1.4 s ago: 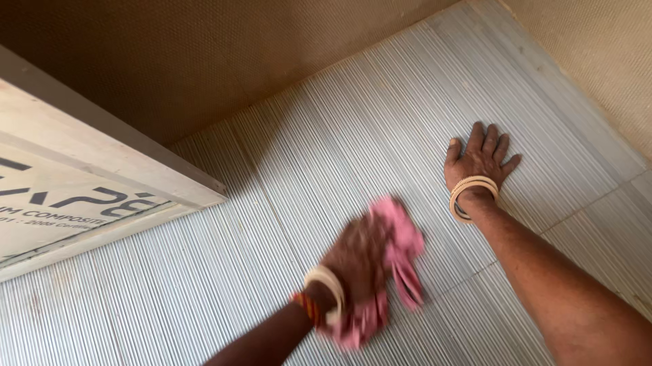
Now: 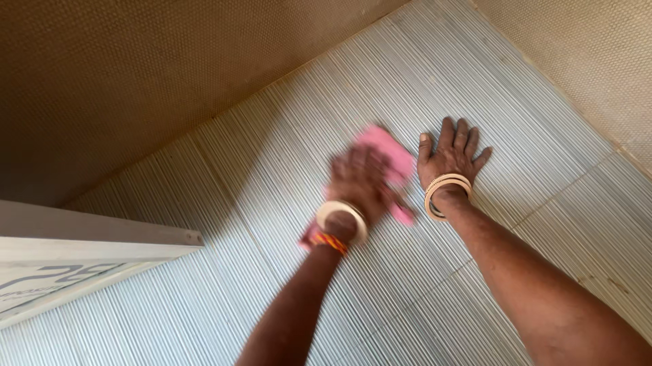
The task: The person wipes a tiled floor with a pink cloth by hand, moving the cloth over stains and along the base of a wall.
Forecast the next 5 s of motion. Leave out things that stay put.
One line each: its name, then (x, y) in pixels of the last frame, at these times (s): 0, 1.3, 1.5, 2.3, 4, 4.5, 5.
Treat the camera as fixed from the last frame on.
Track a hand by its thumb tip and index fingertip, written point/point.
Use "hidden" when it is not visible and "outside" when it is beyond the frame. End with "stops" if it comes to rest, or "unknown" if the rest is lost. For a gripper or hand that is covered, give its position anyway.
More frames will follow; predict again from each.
pink cloth: (365, 183) (356, 157) (457, 215) (518, 309) (390, 225) (493, 333) (515, 260)
left hand: (398, 193)/(385, 161) (384, 160)/(360, 131) (483, 237)/(472, 192) (561, 340)/(575, 287) (409, 237)/(402, 207) outside/(514, 309) (557, 286)/(525, 229)
right hand: (426, 136)/(452, 119) (506, 208)/(520, 180) (527, 204)/(548, 183) (610, 251)/(606, 228) (608, 294)/(612, 264) (611, 293)/(616, 264) (622, 298)/(625, 266)

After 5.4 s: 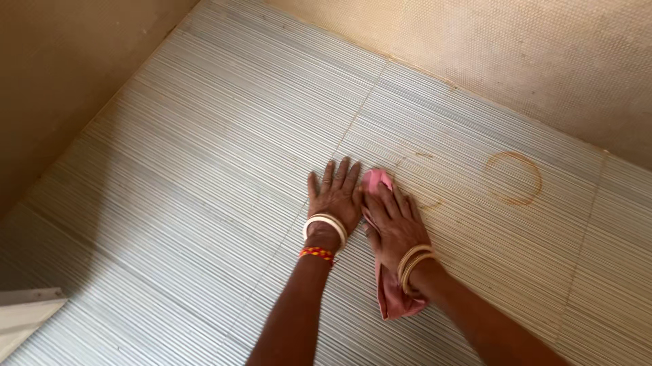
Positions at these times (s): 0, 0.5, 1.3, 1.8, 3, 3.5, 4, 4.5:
pink cloth: (392, 242) (428, 208) (382, 169) (541, 181) (398, 227) (557, 258) (482, 280) (456, 286)
left hand: (366, 189)/(358, 161) (355, 182)/(342, 154) (350, 181)/(337, 156) (349, 185)/(336, 159) (347, 184)/(335, 157) (353, 179)/(336, 152) (353, 175)/(330, 150) (415, 216)/(404, 181)
right hand: (373, 220)/(373, 188) (419, 181)/(423, 161) (379, 170)/(383, 150) (489, 148)/(501, 131) (384, 208)/(388, 183) (547, 243)/(564, 224) (475, 255)/(480, 231) (463, 269)/(487, 245)

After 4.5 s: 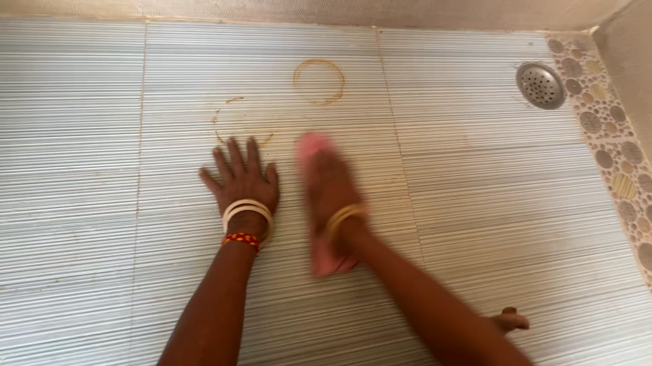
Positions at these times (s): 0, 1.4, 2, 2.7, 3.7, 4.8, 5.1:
pink cloth: (329, 203) (392, 241) (511, 214) (495, 185) (437, 129) (572, 233) (503, 248)
left hand: (268, 164)/(246, 138) (268, 176)/(252, 151) (267, 177)/(248, 152) (399, 187)/(386, 159) (402, 191)/(392, 163) (396, 183)/(384, 156) (396, 183)/(385, 156)
right hand: (328, 188)/(336, 159) (375, 206)/(382, 180) (498, 173)/(514, 155) (461, 163)/(471, 142) (427, 117)/(432, 95) (534, 203)/(549, 182) (459, 222)/(468, 197)

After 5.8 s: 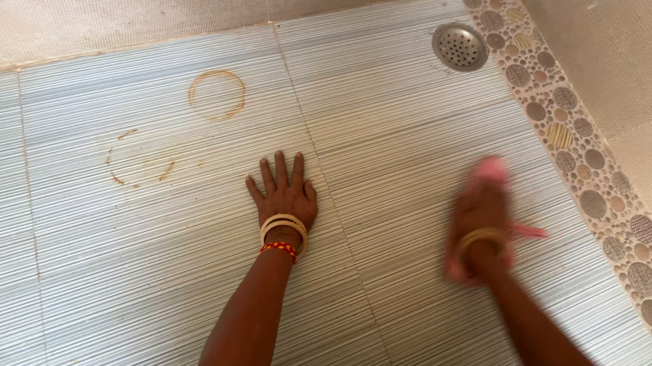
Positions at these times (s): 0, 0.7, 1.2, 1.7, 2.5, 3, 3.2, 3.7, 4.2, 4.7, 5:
pink cloth: (482, 221) (468, 217) (321, 286) (287, 257) (270, 285) (256, 257) (262, 329) (239, 261) outside (227, 307) (244, 310)
left hand: (308, 181)/(297, 152) (307, 178)/(297, 151) (259, 239)/(250, 204) (231, 241)/(217, 210) (277, 305)/(260, 267) (260, 277)/(250, 242) (259, 351)/(258, 309) (240, 280)/(235, 248) outside/(178, 345) (232, 337)/(219, 300) (248, 330)/(246, 290)
right hand: (424, 196)/(436, 171) (437, 201)/(449, 175) (292, 295)/(275, 256) (246, 277)/(234, 239) (296, 313)/(291, 272) (274, 283)/(272, 241) (300, 351)/(286, 311) (277, 271)/(273, 238) outside/(217, 343) (257, 325)/(240, 293) (285, 323)/(273, 288)

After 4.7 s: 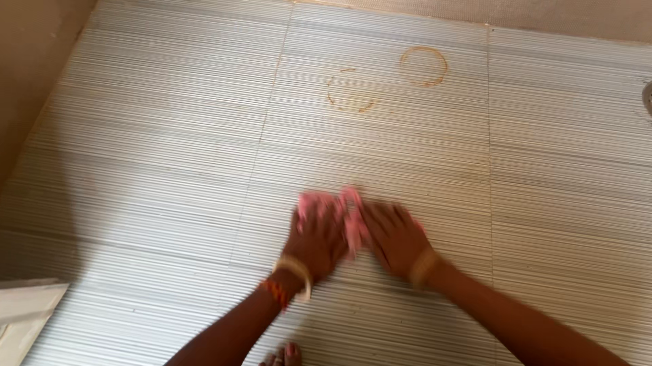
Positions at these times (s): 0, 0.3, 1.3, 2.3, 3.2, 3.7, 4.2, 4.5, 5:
pink cloth: (349, 219) (364, 225) (493, 181) (526, 195) (590, 225) (621, 301) outside outside (640, 244)
left hand: (344, 245)/(343, 213) (364, 241)/(370, 211) (499, 188)/(506, 169) (540, 209)/(548, 181) (591, 233)/(600, 212) (594, 317)/(606, 286) outside outside (619, 249)/(626, 223)
right hand: (370, 242)/(365, 212) (394, 249)/(392, 218) (496, 220)/(521, 198) (543, 222)/(562, 196) (611, 261)/(632, 240) (639, 309)/(648, 278) outside outside (641, 262)/outside

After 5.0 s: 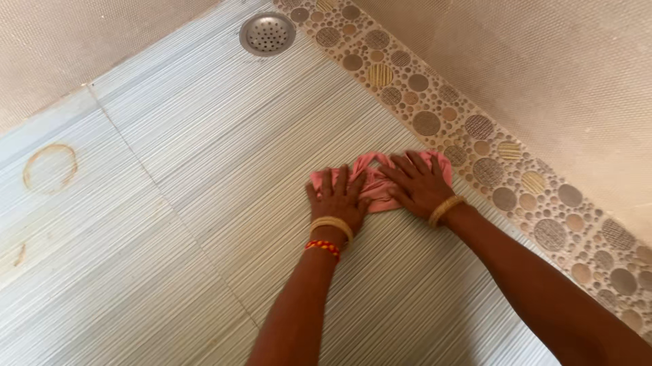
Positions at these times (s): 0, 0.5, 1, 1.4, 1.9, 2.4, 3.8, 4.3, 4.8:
pink cloth: (379, 183) (353, 250) (328, 285) (292, 225) (278, 329) (240, 235) outside outside (137, 332)
left hand: (367, 201)/(361, 175) (339, 273)/(333, 241) (312, 305)/(302, 270) (276, 246)/(267, 220) (270, 358)/(255, 325) (225, 265)/(220, 237) outside outside (125, 357)/(122, 324)
right hand: (391, 193)/(384, 163) (379, 258)/(365, 229) (360, 310)/(342, 276) (320, 233)/(303, 204) (322, 342)/(293, 319) (267, 248)/(242, 211) outside/(191, 351) outside/(178, 359) (168, 332)/(145, 310)

